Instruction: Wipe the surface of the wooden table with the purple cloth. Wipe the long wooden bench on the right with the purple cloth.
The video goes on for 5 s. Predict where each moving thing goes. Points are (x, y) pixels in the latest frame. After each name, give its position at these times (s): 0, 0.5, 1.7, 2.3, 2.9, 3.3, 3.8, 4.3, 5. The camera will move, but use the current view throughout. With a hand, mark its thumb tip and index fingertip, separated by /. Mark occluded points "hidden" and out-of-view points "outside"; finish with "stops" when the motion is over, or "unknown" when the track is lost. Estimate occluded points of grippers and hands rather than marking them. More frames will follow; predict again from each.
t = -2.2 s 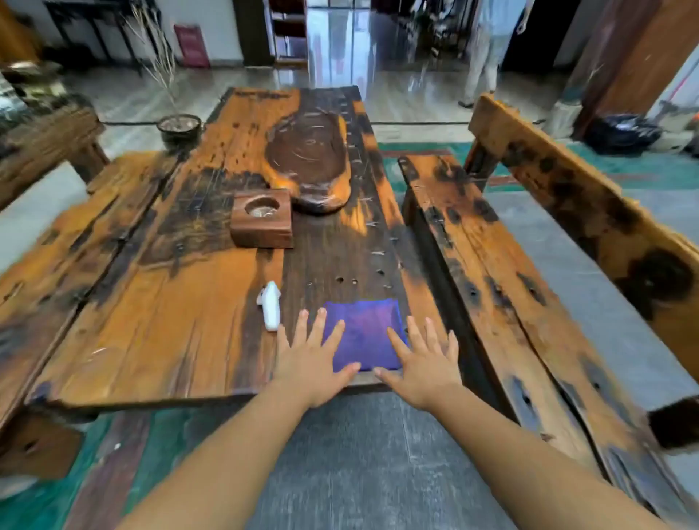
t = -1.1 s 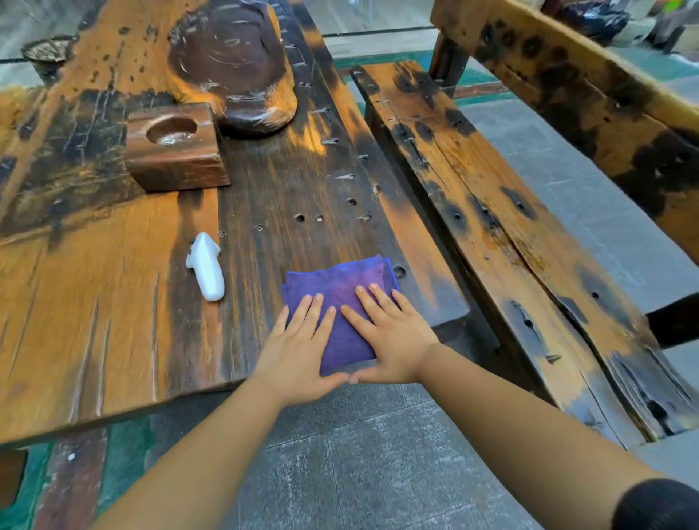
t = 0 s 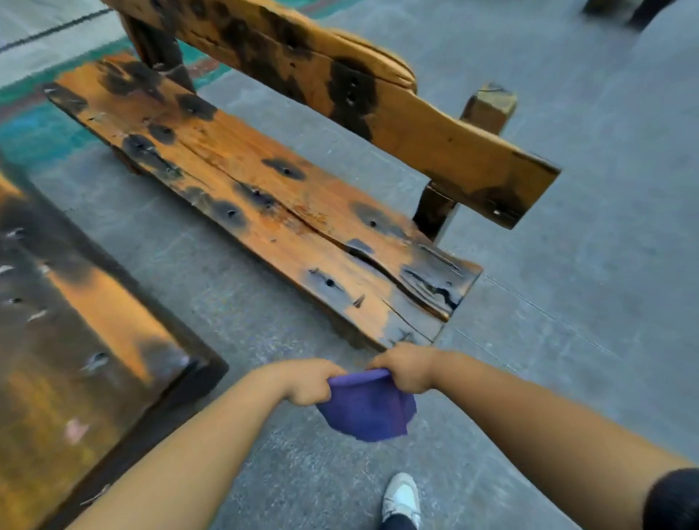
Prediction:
purple cloth: (367, 404) (403, 300) (400, 258) (392, 255) (333, 277) (308, 252) (285, 224) (269, 204) (300, 223)
left hand: (316, 392)/(337, 396) (373, 324)/(391, 295) (396, 256)/(399, 240) (389, 261)/(386, 242) (330, 282)/(316, 267) (307, 255)/(293, 241) (286, 226)/(271, 214) (268, 206)/(253, 195) (301, 224)/(284, 216)
right hand: (397, 374)/(381, 383) (420, 334)/(407, 303) (400, 259)/(407, 244) (394, 263)/(394, 243) (330, 277)/(323, 261) (307, 248)/(297, 237) (285, 220)/(275, 210) (265, 199)/(256, 193) (300, 219)/(287, 211)

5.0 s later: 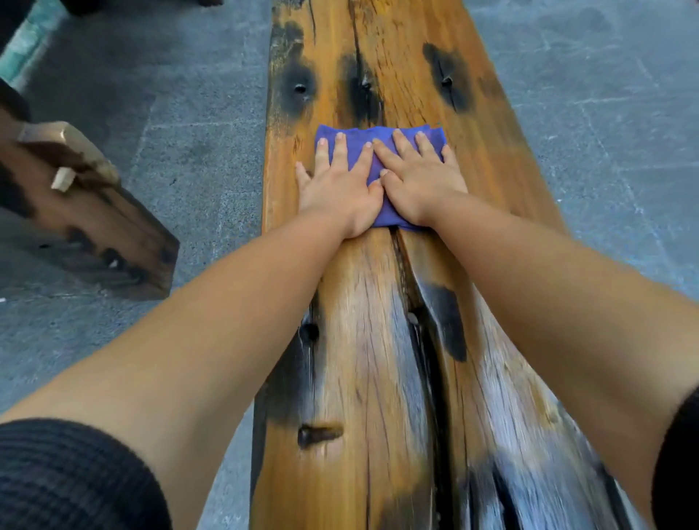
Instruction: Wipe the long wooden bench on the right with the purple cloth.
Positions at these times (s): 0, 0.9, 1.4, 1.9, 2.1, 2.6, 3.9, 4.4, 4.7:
purple cloth: (380, 177) (397, 219) (398, 121) (392, 67) (391, 54) (383, 11) (341, 53) (332, 17) outside
left hand: (377, 178)/(365, 143) (390, 216)/(380, 179) (391, 111)/(383, 88) (387, 53)/(382, 33) (385, 41)/(380, 22) outside (332, 42)/(326, 21) (322, 4)/outside outside
right hand: (386, 169)/(378, 139) (398, 212)/(402, 175) (398, 108)/(400, 86) (394, 52)/(396, 34) (392, 39)/(395, 22) outside (338, 38)/(339, 20) (329, 0)/outside outside

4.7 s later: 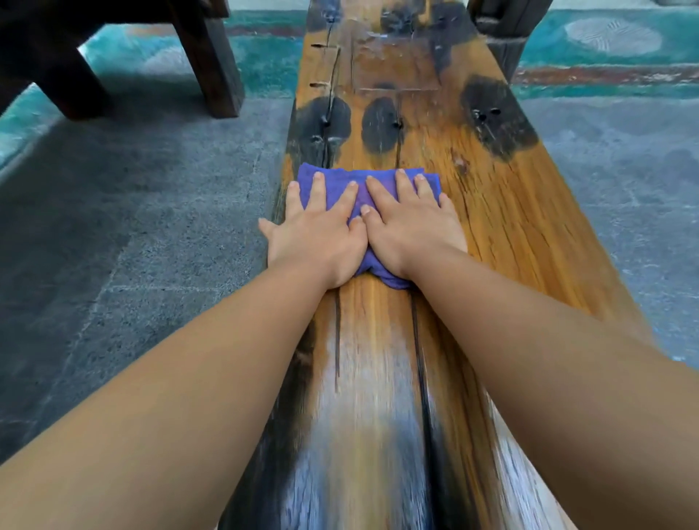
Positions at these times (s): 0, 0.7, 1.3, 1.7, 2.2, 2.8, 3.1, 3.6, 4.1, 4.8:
purple cloth: (369, 223) (366, 159) (360, 125) (359, 126) (365, 143) (424, 229) (459, 255) (457, 167) (439, 106) (431, 78)
left hand: (356, 211)/(352, 179) (356, 143)/(353, 122) (353, 112)/(347, 92) (352, 115)/(348, 95) (358, 134)/(352, 113) (421, 223)/(407, 187) (455, 247)/(441, 204) (453, 155)/(443, 130) (437, 92)/(429, 76) (428, 65)/(423, 50)
right hand: (368, 205)/(372, 176) (369, 139)/(372, 119) (362, 108)/(363, 91) (362, 109)/(364, 92) (367, 126)/(370, 106) (429, 215)/(429, 183) (464, 240)/(463, 202) (460, 151)/(461, 131) (443, 89)/(444, 76) (436, 63)/(440, 51)

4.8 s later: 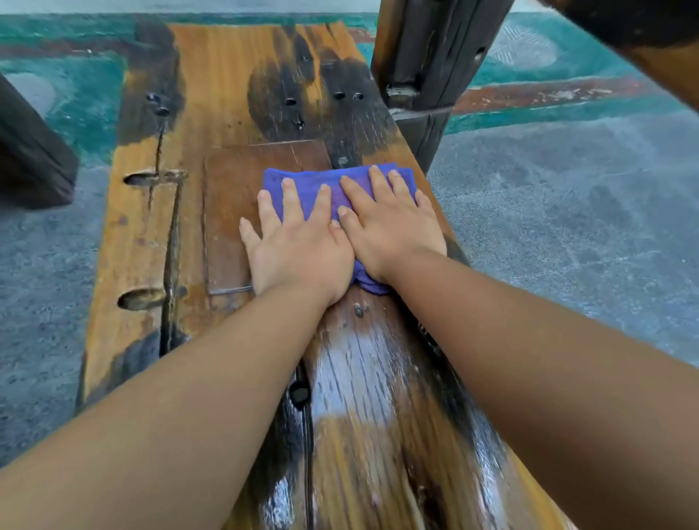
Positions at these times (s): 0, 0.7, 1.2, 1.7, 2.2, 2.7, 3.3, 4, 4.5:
purple cloth: (341, 226) (326, 160) (324, 159) (313, 189) (244, 264) (228, 246) (214, 141) (199, 69) (199, 54)
left hand: (333, 216)/(321, 181) (313, 147)/(307, 122) (312, 145)/(306, 121) (298, 178)/(292, 146) (225, 260)/(212, 215) (204, 238)/(196, 199) (193, 124)/(188, 99) (183, 53)/(178, 35) (187, 33)/(178, 17)
right hand: (345, 207)/(348, 176) (327, 140)/(330, 119) (327, 139)/(330, 118) (315, 174)/(317, 143) (237, 253)/(243, 205) (218, 231)/(225, 190) (206, 121)/(212, 96) (194, 47)/(199, 34) (194, 29)/(198, 17)

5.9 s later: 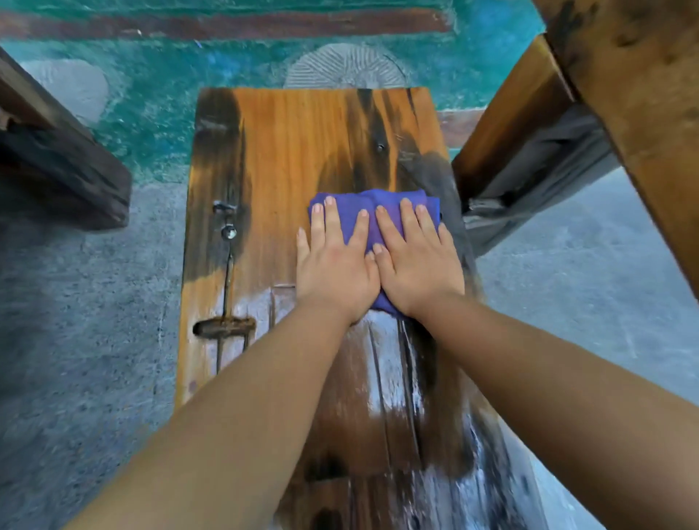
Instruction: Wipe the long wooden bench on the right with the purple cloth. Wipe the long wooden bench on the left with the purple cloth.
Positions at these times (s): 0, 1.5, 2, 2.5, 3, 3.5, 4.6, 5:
purple cloth: (375, 251) (372, 114) (378, 109) (374, 111) (316, 7) outside outside outside
left hand: (369, 250)/(360, 209) (361, 104)/(358, 76) (367, 97)/(364, 88) (372, 79)/(367, 92) outside outside unknown
right hand: (379, 246)/(384, 210) (373, 98)/(380, 81) (378, 89)/(389, 81) (376, 74)/(388, 91) (341, 17)/(353, 15) outside outside unknown

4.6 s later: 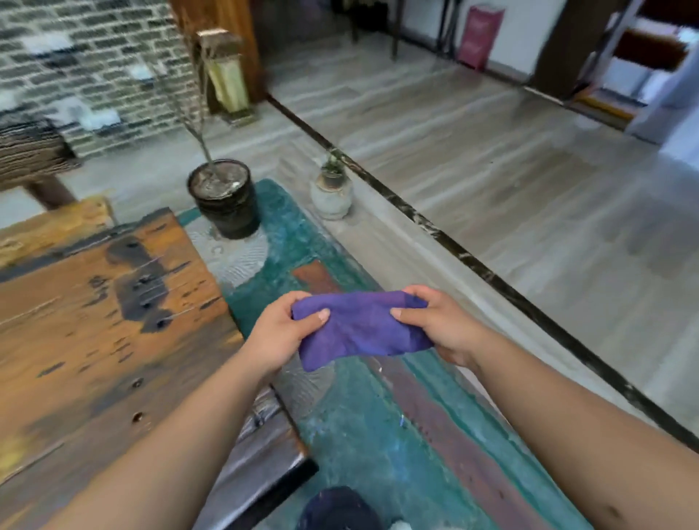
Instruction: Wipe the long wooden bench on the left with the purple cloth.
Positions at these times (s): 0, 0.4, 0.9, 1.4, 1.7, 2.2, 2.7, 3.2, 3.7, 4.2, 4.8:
purple cloth: (360, 327) (296, 243) (250, 182) (177, 144) (127, 162) (103, 217) (99, 232) (70, 241) (14, 265) outside (23, 256)
left hand: (325, 315)/(320, 309) (261, 246)/(256, 245) (223, 189)/(220, 191) (158, 150)/(158, 155) (113, 169)/(111, 169) (100, 227)/(94, 225) (91, 232)/(79, 242) (60, 246)/(46, 258) outside outside (27, 255)/(14, 266)
right hand: (390, 313)/(392, 302) (316, 227)/(315, 220) (260, 168)/(256, 156) (175, 132)/(167, 122) (120, 152)/(113, 144) (97, 210)/(84, 204) (93, 233)/(83, 236) (59, 240)/(50, 244) (1, 265)/outside outside (25, 254)/(7, 261)

